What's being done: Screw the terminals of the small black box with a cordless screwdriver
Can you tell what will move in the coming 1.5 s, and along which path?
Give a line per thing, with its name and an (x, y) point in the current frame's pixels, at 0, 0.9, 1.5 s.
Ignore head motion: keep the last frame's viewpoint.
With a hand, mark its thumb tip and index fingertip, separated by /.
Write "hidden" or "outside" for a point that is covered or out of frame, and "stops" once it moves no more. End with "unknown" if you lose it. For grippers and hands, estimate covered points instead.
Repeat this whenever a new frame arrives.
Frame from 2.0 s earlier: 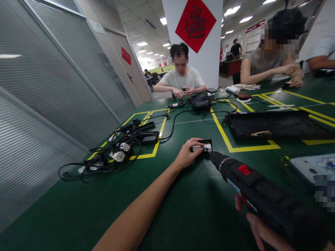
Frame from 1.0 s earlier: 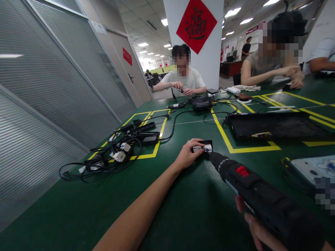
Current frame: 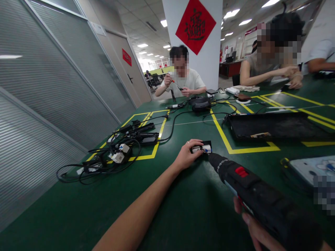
right hand: (245, 208)/(238, 211) (237, 214)/(237, 213) (240, 204)/(235, 212)

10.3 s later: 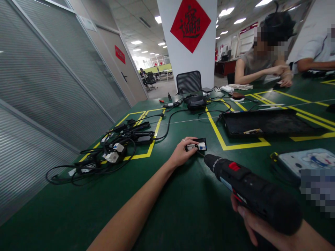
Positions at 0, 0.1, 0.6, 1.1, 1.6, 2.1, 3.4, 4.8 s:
black and red cordless screwdriver: (251, 188) (253, 188) (253, 190) (254, 189) (255, 190) (255, 189) hidden (223, 194)
left hand: (197, 149)/(200, 145) (197, 149)/(200, 145) (197, 149)/(200, 146) (197, 148)/(200, 145) (197, 148)/(200, 146) (197, 148)/(200, 146) (202, 157)/(200, 141) (130, 179)/(137, 167)

